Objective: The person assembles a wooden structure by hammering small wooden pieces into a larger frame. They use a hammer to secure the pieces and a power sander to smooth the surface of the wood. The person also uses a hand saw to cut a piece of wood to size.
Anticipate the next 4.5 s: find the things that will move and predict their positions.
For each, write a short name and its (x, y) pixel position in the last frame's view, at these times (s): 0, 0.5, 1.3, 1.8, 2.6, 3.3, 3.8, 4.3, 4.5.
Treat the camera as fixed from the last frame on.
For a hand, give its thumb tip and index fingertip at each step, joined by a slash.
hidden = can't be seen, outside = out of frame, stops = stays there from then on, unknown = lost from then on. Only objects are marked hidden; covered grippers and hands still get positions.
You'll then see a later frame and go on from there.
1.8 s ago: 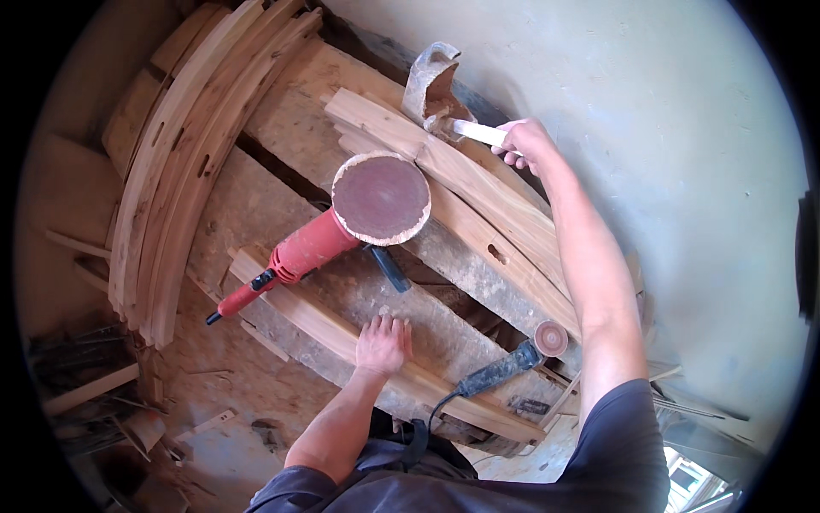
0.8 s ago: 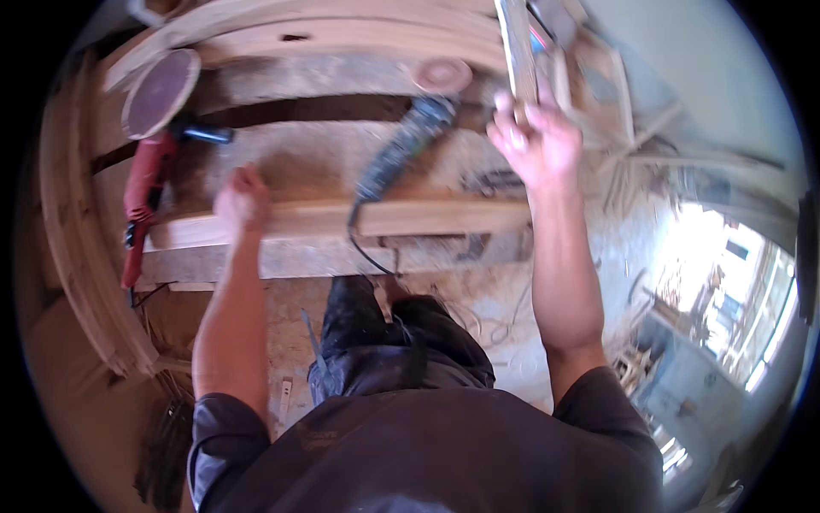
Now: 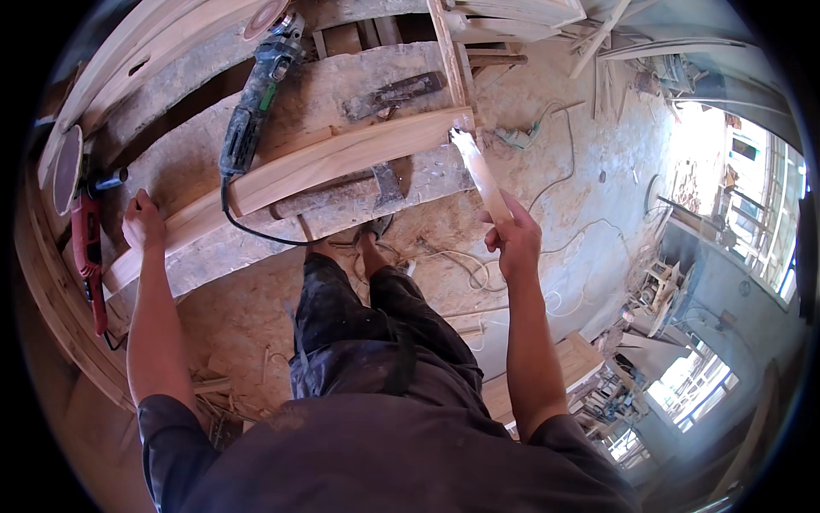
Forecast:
flat wooden glue stick: (482, 177) (475, 172) (159, 19) hidden hidden hidden hidden hidden hidden
small wooden plug: hidden hidden hidden hidden (367, 150) (472, 143) (460, 142) stops
left hand: (142, 189)/(145, 200) (144, 188)/(148, 200) (167, 193)/(171, 201) (169, 190)/(172, 197) (354, 154)/(377, 158) (374, 121)/(368, 121) (378, 121)/(374, 128) stops
right hand: (499, 219)/(498, 190) (492, 231)/(496, 201) (199, 33)/(212, 9) (98, 68)/(108, 58) (370, 171)/(367, 162) (460, 150)/(453, 153) (450, 153)/(443, 157) (446, 152)/(440, 158) (360, 222)/(364, 231)

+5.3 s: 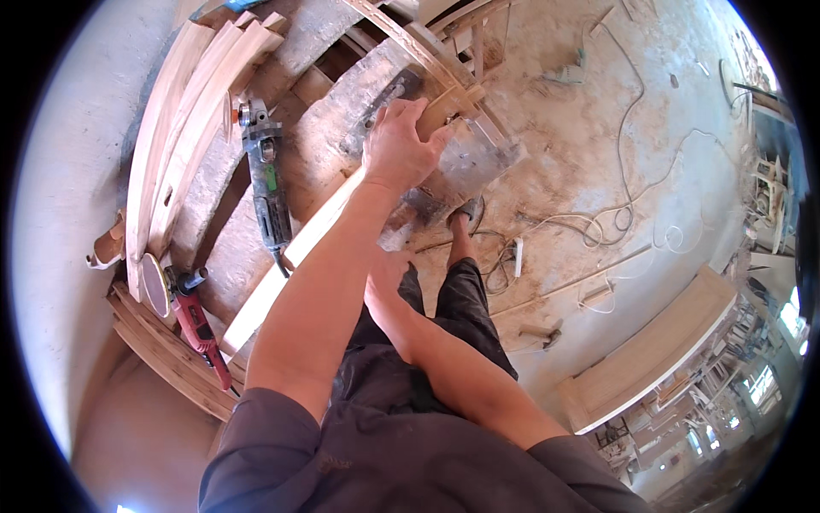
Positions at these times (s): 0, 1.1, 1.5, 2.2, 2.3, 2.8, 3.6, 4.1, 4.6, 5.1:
hatchet with wooden handle: (401, 224) (503, 191) (486, 163) (460, 193) (471, 200) (453, 191) (469, 204) (452, 173) (472, 195) (468, 177)
curved wooden beam: (331, 214) (332, 217) (334, 218) (321, 208) (320, 206) (322, 204) (317, 209) stops
left hand: (445, 134)/(420, 103) (417, 122)/(421, 111) (420, 122)/(421, 112) (442, 132)/(418, 111) (443, 134)/(419, 113) (442, 132)/(420, 110) (435, 128)/(410, 112) (431, 126)/(407, 111) (425, 125)/(401, 112) (421, 121)/(400, 111)
right hand: (360, 242)/(397, 252) (458, 205)/(470, 198) (469, 191)/(486, 171) (431, 191)/(433, 194) (438, 196)/(440, 200) (426, 187)/(427, 191) (425, 192)/(427, 195) (423, 188)/(426, 191) (424, 184)/(423, 191) (433, 192)/(440, 190)

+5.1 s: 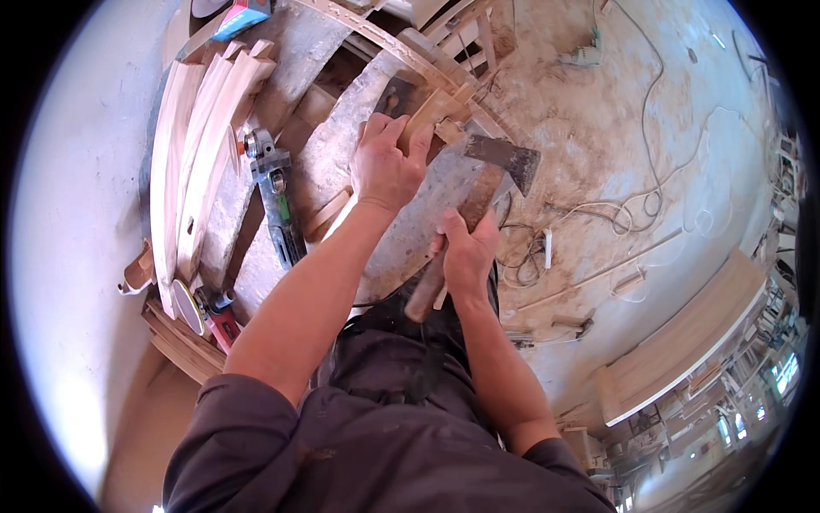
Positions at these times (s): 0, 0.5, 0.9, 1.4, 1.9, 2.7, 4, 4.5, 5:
hatchet with wooden handle: (478, 203) (509, 198) (535, 206) (534, 196) (594, 224) (543, 193) (532, 158) (517, 152) (519, 149)
curved wooden beam: (340, 218) (349, 222) (383, 221) (387, 188) (471, 101) (473, 102) (377, 221) (378, 222) (377, 211)
left hand: (430, 136)/(409, 126) (448, 155)/(417, 123) (501, 141)/(473, 113) (503, 123)/(468, 101) (496, 121)/(473, 99) (493, 127)/(460, 94) (497, 137)/(467, 101) stops
right hand: (448, 210)/(455, 206) (504, 211)/(514, 207) (532, 218)/(534, 224) (487, 190)/(483, 198) (531, 206)/(519, 213) (496, 204)/(503, 201) (524, 171)/(536, 155) (520, 175)/(530, 160) (520, 182)/(531, 166)

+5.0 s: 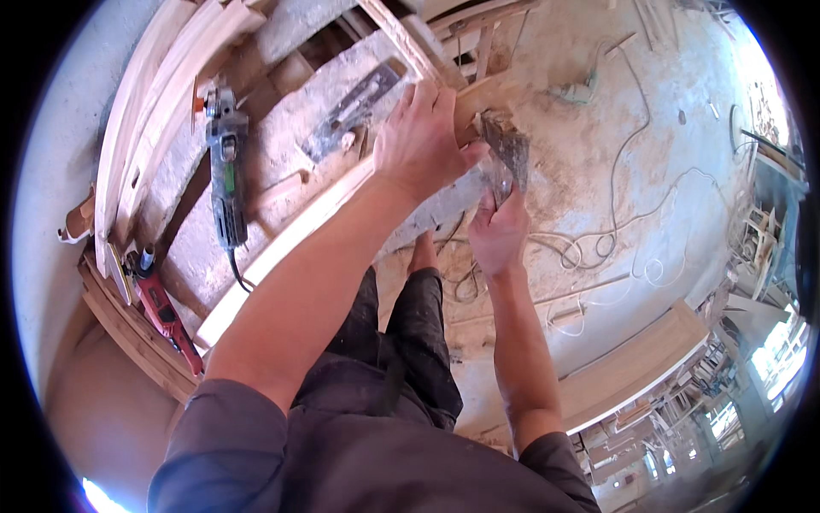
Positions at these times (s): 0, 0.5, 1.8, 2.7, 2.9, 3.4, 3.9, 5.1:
hatchet with wooden handle: (504, 169) (519, 200) (488, 238) (377, 230) stops
grey angle grinder with orange disc: (227, 169) (227, 169) (227, 169) (226, 159) (229, 164) (216, 175) (216, 175) (209, 211)
curved wooden beam: (328, 205) (330, 209) (440, 98) (344, 197) (344, 197) (344, 197) (301, 237) (316, 222)
left hand: (475, 150)/(451, 107) (477, 150)/(450, 99) (460, 119)/(429, 92) (247, 174)/(216, 151) (253, 174)/(225, 156) (365, 214)/(338, 165) (393, 188)/(371, 151) (244, 218)/(252, 210)
right hand: (485, 205)/(500, 190) (484, 205)/(489, 205) (453, 211)/(454, 217) (365, 254)/(373, 248) (373, 251)/(376, 247) (413, 257)/(412, 257) (440, 249)/(436, 250) (324, 289)/(332, 260)

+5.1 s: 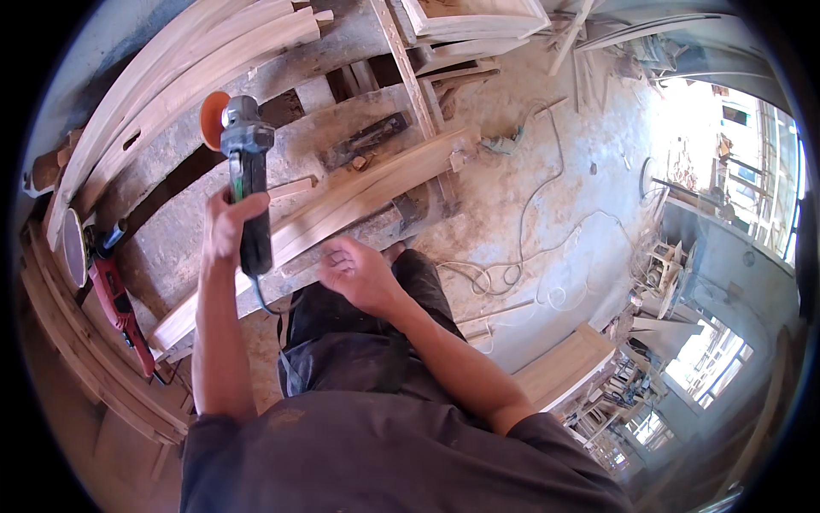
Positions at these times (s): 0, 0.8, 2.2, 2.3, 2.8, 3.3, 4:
grey angle grinder with orange disc: (249, 182) (555, 228) (488, 210) (484, 208) (499, 202) (492, 201) (498, 192)
left hand: (264, 199)/(261, 195) (540, 209)/(544, 215) (513, 214)/(503, 211) (509, 211)/(499, 209) (517, 206)/(506, 205) (518, 204)/(506, 201) (518, 199)/(506, 198)
right hand: (323, 271)/(326, 249) (554, 267)/(529, 256) (503, 259)/(487, 240) (502, 257)/(485, 237) (505, 252)/(493, 234) (504, 247)/(493, 231) (503, 243)/(494, 229)

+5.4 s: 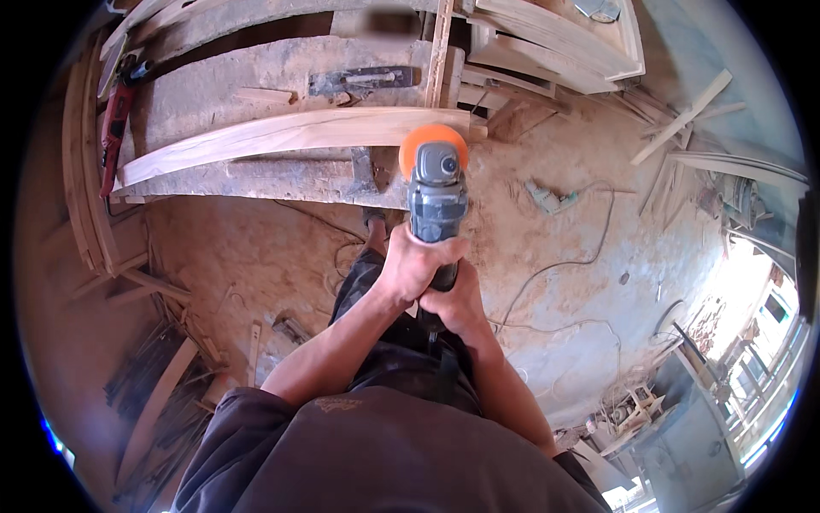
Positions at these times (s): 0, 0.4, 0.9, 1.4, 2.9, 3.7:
grey angle grinder with orange disc: (437, 221) (417, 219) (432, 221) (441, 218) (473, 192) (411, 207)
left hand: (460, 247)/(454, 237) (455, 243)/(450, 233) (459, 247)/(452, 240) (467, 243)/(458, 240) (498, 216)/(487, 214) (448, 227)/(444, 224)
right hand: (416, 293)/(427, 259) (411, 290)/(424, 258) (418, 290)/(430, 258) (421, 288)/(433, 259) (456, 260)/(459, 241) (409, 272)/(422, 247)

